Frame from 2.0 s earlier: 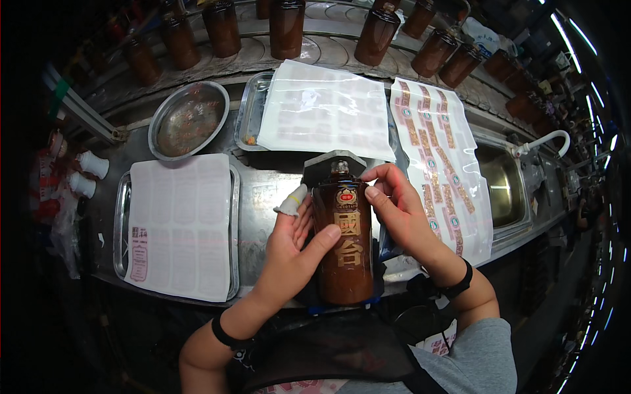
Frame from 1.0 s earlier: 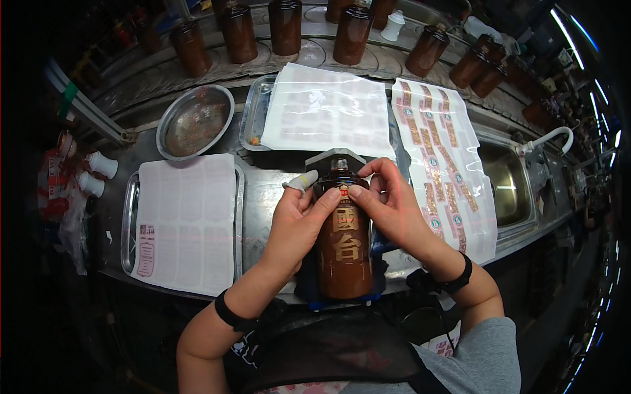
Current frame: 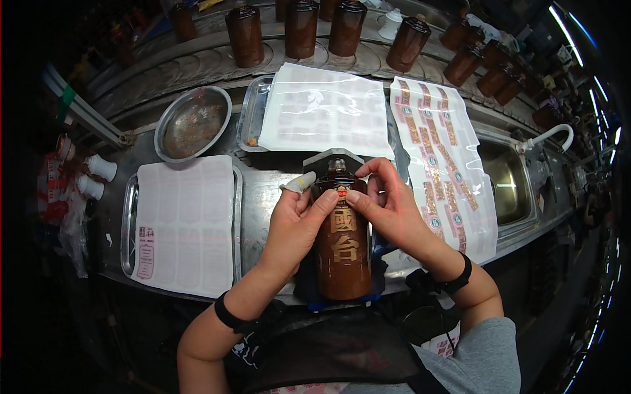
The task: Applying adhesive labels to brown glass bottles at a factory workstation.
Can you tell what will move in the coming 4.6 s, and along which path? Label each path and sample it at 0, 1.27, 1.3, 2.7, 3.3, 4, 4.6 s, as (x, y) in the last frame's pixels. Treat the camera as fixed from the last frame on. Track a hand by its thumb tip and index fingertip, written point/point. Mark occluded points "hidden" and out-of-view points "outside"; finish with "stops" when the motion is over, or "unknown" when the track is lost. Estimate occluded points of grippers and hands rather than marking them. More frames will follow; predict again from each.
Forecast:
left hand: (330, 191)/(323, 174) (339, 249)/(314, 205) (339, 249)/(314, 205) (347, 250)/(314, 201) (346, 254)/(314, 201) (337, 245)/(314, 201) unknown
right hand: (348, 196)/(361, 176) (356, 253)/(370, 207) (356, 253)/(371, 207) (358, 245)/(371, 203) (357, 253)/(371, 203) (358, 242)/(371, 203) (358, 242)/(371, 203)

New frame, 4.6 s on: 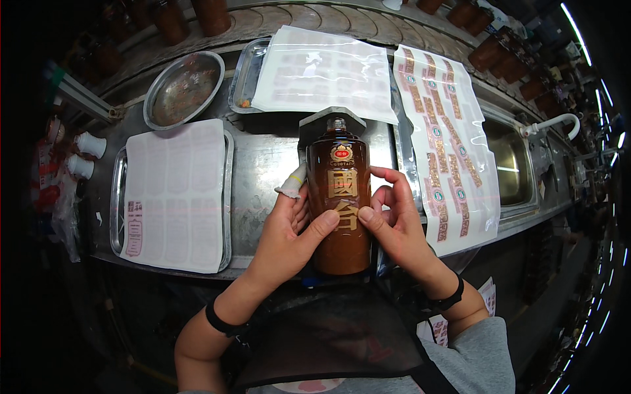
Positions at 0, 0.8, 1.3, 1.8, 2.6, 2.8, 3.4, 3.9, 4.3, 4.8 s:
blue squeegee card: hidden hidden hidden (379, 246) (376, 231) (376, 230) (380, 216) (381, 212) stops
right hand: (357, 212)/(371, 170) (355, 204)/(373, 169) (354, 202)/(372, 168) (349, 190)/(371, 163) (349, 172)/(370, 148) (349, 171)/(370, 149) (349, 155)/(364, 142) (347, 150)/(361, 143) (343, 147)/(363, 143) (348, 147)/(363, 142)

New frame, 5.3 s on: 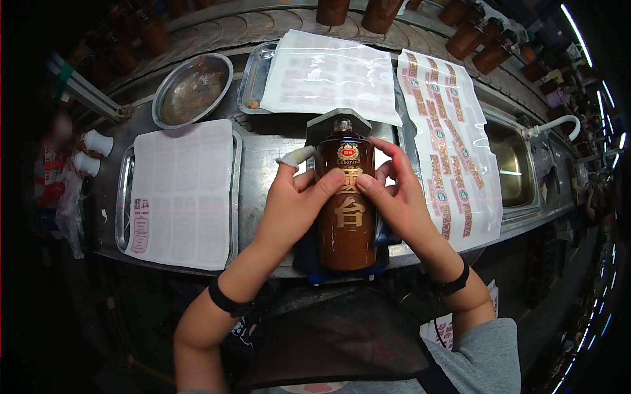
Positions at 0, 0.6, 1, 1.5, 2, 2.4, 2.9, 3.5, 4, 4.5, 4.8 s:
blue squeegee card: (386, 235) hidden hidden hidden (406, 184) (360, 115) (366, 152) (359, 237) (368, 272) (404, 200) (382, 222)
right hand: (358, 182)/(374, 145) (355, 219)/(377, 170) (362, 206)/(373, 173) (358, 196)/(375, 165) (410, 171)/(409, 157) (362, 128)/(365, 107) (360, 160)/(362, 144) (366, 254)/(365, 245) (371, 265)/(375, 256) (397, 193)/(407, 184) (372, 223)/(384, 207)

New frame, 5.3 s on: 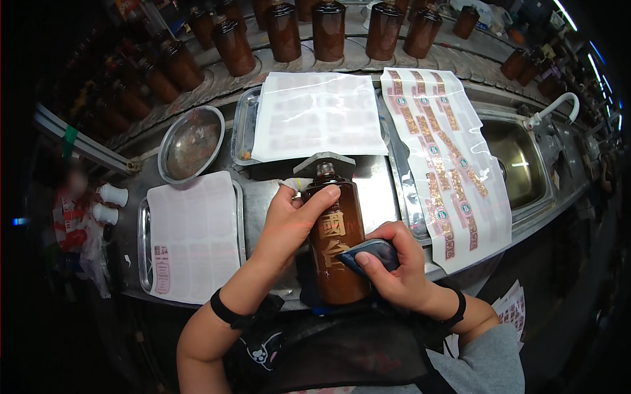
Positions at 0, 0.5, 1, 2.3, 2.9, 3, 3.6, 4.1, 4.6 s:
blue squeegee card: (369, 256) (369, 255) (373, 240) (344, 273) (333, 285) (335, 294) (393, 247) (437, 220) (497, 192)
left hand: (336, 184)/(326, 183) (341, 203)/(321, 187) (333, 203)/(316, 188) (322, 262)/(303, 224) (309, 281)/(304, 246) (311, 284)/(305, 249) (347, 265)/(348, 235) (326, 296)/(324, 258) (280, 278)/(280, 249)
right hand: (359, 257)/(371, 238) (360, 257)/(370, 239) (363, 242)/(375, 225) (357, 284)/(351, 282) (349, 286)/(339, 288) (353, 302)/(341, 305) (389, 239)/(399, 231) (438, 209)/(437, 204) (488, 174)/(494, 174)

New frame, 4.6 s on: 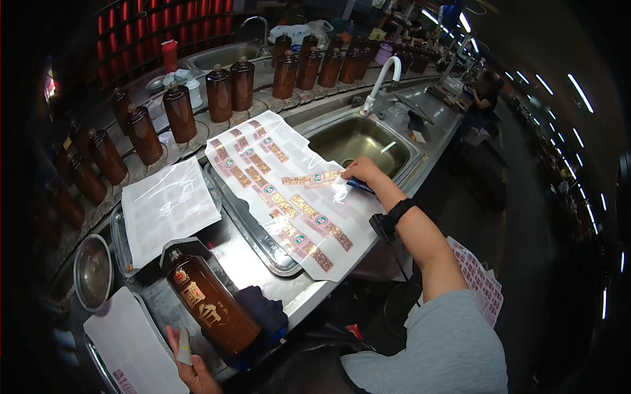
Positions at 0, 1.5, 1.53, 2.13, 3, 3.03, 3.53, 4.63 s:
blue squeegee card: (359, 185) (274, 279) (280, 283) (310, 312) (295, 326) (293, 329) hidden hidden
patterned strip label with green seal: (317, 178) (186, 273) (190, 281) (234, 323) (232, 326) (232, 325) (234, 324) (238, 324)
left hand: (196, 354)/(182, 331) (173, 321)/(146, 281) (175, 325)/(150, 288) (202, 342)/(179, 321) (221, 338)/(183, 305) (224, 338)/(185, 305) unknown
right hand: (341, 176)/(348, 172) (189, 234)/(186, 221) (199, 240)/(198, 229) (275, 290)/(277, 289) (254, 304)/(250, 282) (252, 310)/(247, 283) (251, 329)/(240, 284) (245, 316)/(239, 283)

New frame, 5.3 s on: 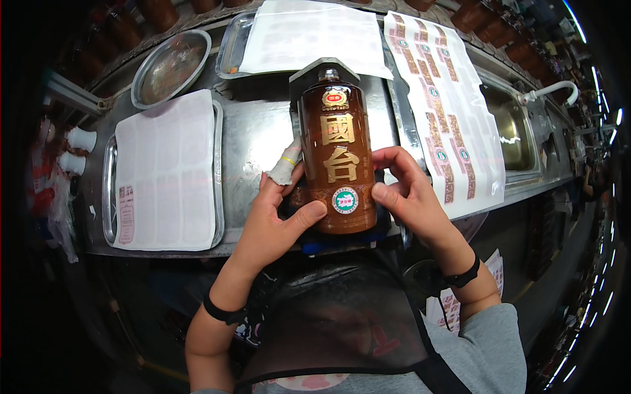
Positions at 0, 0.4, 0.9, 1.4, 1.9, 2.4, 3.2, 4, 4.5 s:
left hand: (326, 207)/(298, 147) (322, 200)/(295, 145) (321, 203)/(295, 146) (320, 201)/(296, 146) (317, 193)/(300, 145) (320, 194)/(302, 145) (334, 201)/(301, 145) stops
right hand: (368, 190)/(371, 156) (364, 188)/(366, 159) (367, 191)/(367, 158) (368, 196)/(368, 157) (371, 193)/(372, 157) (372, 194)/(374, 158) (367, 188)/(368, 157) (350, 195)/(366, 165) (352, 192)/(365, 163)

